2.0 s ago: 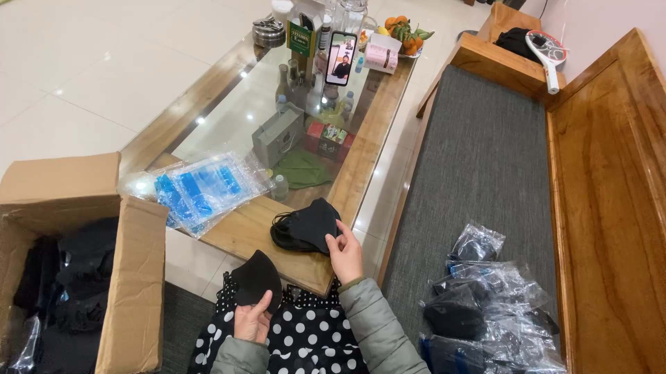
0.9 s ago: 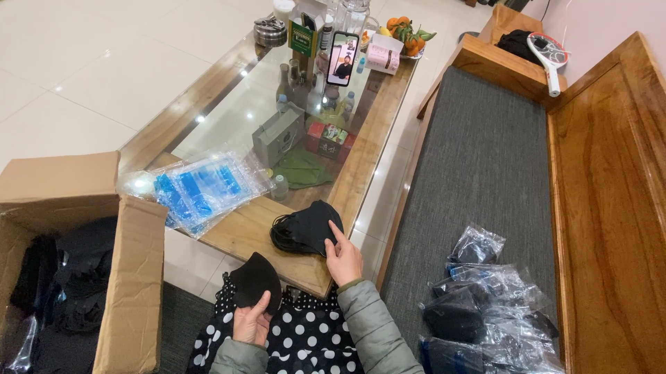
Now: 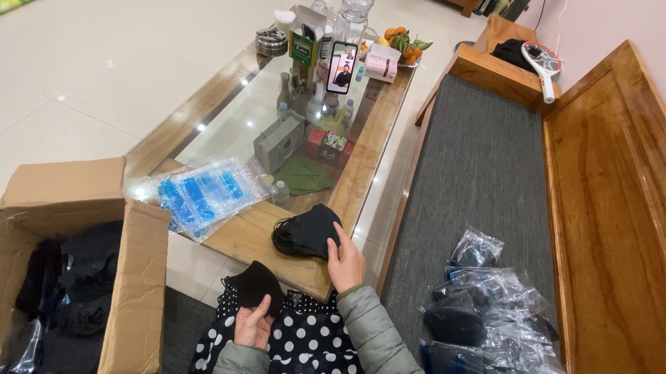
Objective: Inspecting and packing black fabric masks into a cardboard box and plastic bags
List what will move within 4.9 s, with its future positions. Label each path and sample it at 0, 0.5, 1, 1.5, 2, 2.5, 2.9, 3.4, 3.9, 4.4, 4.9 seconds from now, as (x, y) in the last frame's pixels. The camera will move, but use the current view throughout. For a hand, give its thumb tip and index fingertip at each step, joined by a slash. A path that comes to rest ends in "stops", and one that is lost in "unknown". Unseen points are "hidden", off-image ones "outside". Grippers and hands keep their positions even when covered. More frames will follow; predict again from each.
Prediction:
stack of black fabric masks: (302, 236) (302, 236) (302, 236) (311, 233) (309, 240) (311, 252) (314, 251) (308, 251) (310, 247) (314, 250) (304, 264)
black fabric mask: (257, 287) (256, 286) (319, 229) hidden hidden hidden hidden hidden hidden hidden hidden
left hand: (268, 299)/(260, 282) (266, 297)/(268, 289) (265, 295)/(265, 282) (265, 295)/(267, 283) (281, 261)/(266, 239) (290, 269)/(301, 230) (295, 265)/(302, 240) (295, 268)/(306, 235) (296, 262)/(312, 230) (295, 264)/(307, 231) (273, 248)/(275, 235)
right hand: (331, 241)/(335, 223) (275, 298)/(276, 294) (331, 235)/(337, 226) (326, 236)/(347, 216) (312, 248)/(328, 232) (311, 264)/(312, 245) (314, 264)/(316, 242) (316, 265)/(315, 244) (317, 262)/(319, 241) (314, 263)/(317, 248) (305, 273)/(308, 253)

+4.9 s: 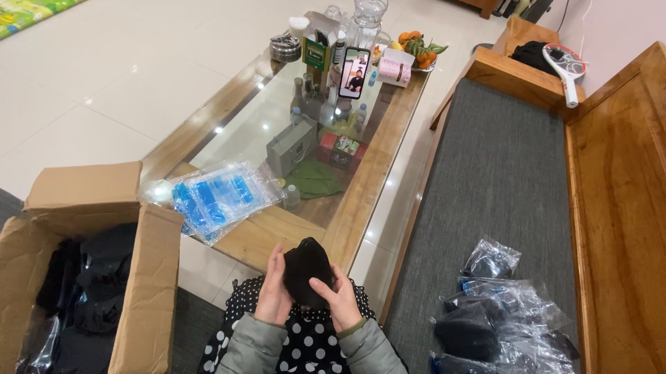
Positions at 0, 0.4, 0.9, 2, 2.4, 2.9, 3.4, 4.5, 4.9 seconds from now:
stack of black fabric masks: (308, 272) (306, 273) (308, 264) (321, 251) (321, 252) (332, 253) (338, 252) (323, 271) (313, 281)
clear plastic bag with blue print: hidden hidden hidden (231, 189) (230, 190) (273, 222) (276, 229) (308, 239) (296, 263)
left hand: (278, 255)/(282, 240) (295, 263)/(290, 244) (272, 248)/(301, 236) (220, 208)/(221, 204) (217, 206)/(216, 200) (254, 247)/(261, 240) (299, 243)/(292, 241) (313, 280)/(316, 271) (296, 275)/(294, 260)
right hand: (310, 280)/(315, 260) (310, 279)/(321, 263) (306, 274)/(310, 248) (323, 255)/(327, 242) (323, 257)/(328, 242) (334, 254)/(340, 248) (336, 252)/(342, 241) (325, 265)/(327, 254) (327, 264)/(318, 260)

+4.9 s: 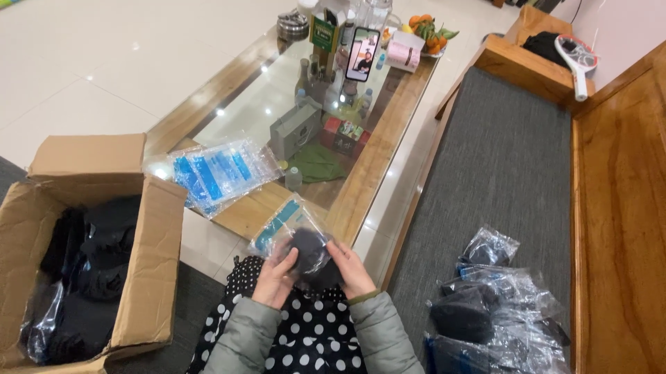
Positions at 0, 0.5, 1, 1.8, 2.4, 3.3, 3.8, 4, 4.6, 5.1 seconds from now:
stack of black fabric masks: (313, 258) (316, 262) (289, 253) (328, 252) (479, 281) (532, 326) stops
clear plastic bag with blue print: (298, 239) (315, 261) (295, 255) (328, 251) (479, 281) (532, 326) stops
stack of black fabric masks: hidden hidden hidden hidden hidden hidden (124, 222) (124, 222) (126, 221) (116, 207)
left hand: (296, 252)/(295, 238) (288, 254)/(289, 231) (277, 259)/(288, 245) (314, 258)/(311, 233) (268, 270)/(273, 257) (276, 274)/(280, 265) (54, 273)/(40, 255) (110, 231)/(88, 224) (122, 210)/(98, 222) (107, 199)/(83, 202)
right hand: (328, 243)/(319, 238) (314, 260)/(318, 237) (314, 268)/(349, 225) (323, 261)/(338, 236) (483, 283)/(517, 288) (384, 256)/(399, 237) (310, 273)/(313, 245) stops

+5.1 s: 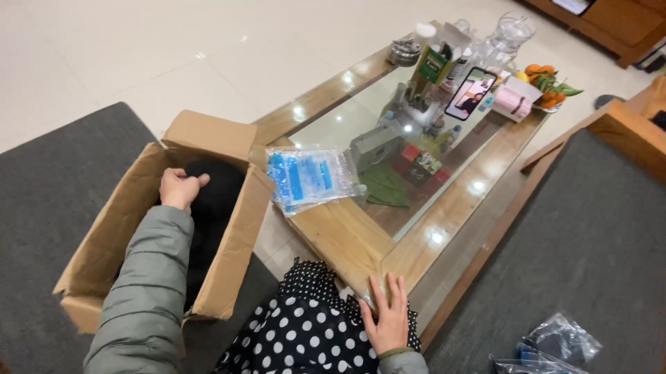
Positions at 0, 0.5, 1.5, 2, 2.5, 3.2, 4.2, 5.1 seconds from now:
stack of black fabric masks: (211, 187) (297, 215) (387, 269) (351, 288) (349, 286) (324, 282) stops
left hand: (205, 177)/(186, 174) (280, 214)/(278, 179) (369, 289)/(339, 251) (356, 301)/(358, 288) (355, 296)/(352, 282) (331, 296)/(330, 276) (336, 300)/(331, 277) (335, 298)/(332, 281)
right hand: (361, 302)/(372, 276) (361, 299)/(382, 273) (394, 285)/(399, 273) (366, 302)/(385, 278) (373, 304)/(378, 290) (404, 273)/(404, 275) (396, 275)/(405, 264) (349, 294)/(353, 289)

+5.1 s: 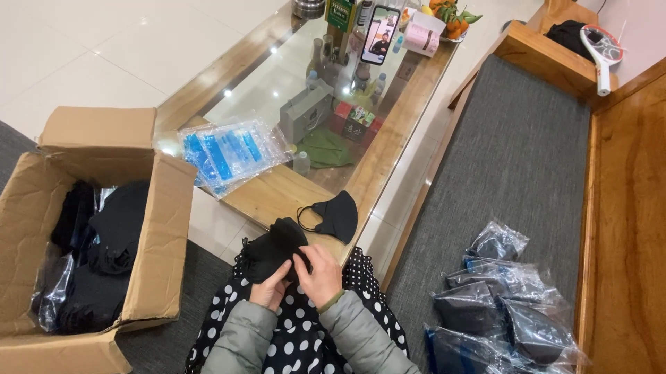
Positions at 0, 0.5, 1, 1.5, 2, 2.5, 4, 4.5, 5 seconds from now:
black fabric mask: (290, 236) (328, 213) (336, 209) (336, 209) (335, 209) (340, 209) hidden hidden hidden
black fabric mask: hidden hidden hidden hidden hidden (291, 242) (336, 208) stops
right hand: (296, 255)/(299, 249) (337, 224)/(342, 232) (344, 220)/(358, 210) (339, 226)/(350, 212) (342, 226)/(352, 211) (293, 234)/(293, 221) (343, 227)/(350, 214) (344, 225)/(352, 211) (298, 236)/(296, 219)

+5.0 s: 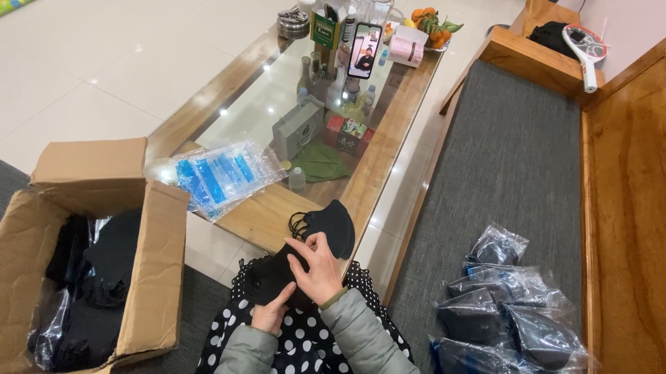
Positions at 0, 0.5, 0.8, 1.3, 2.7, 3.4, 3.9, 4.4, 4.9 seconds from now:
black fabric mask: hidden hidden (285, 262) (285, 256) (330, 224) (336, 226) (336, 226) (336, 226) hidden
black fabric mask: hidden hidden hidden hidden hidden hidden (286, 256) (298, 234) (329, 224)
left hand: (294, 287)/(287, 269) (296, 288)/(288, 269) (291, 285)/(283, 269) (285, 284)/(284, 272) (281, 281)/(271, 263) (294, 292)/(291, 283) (286, 281)/(277, 265) (285, 281)/(284, 273) (279, 280)/(276, 268)
right hand: (291, 255)/(288, 238) (296, 256)/(297, 248) (297, 265)/(297, 254) (298, 276)/(294, 270) (335, 245)/(339, 230) (290, 259)/(290, 249) (294, 277)/(296, 267) (315, 245)/(316, 246) (339, 232)/(343, 236)

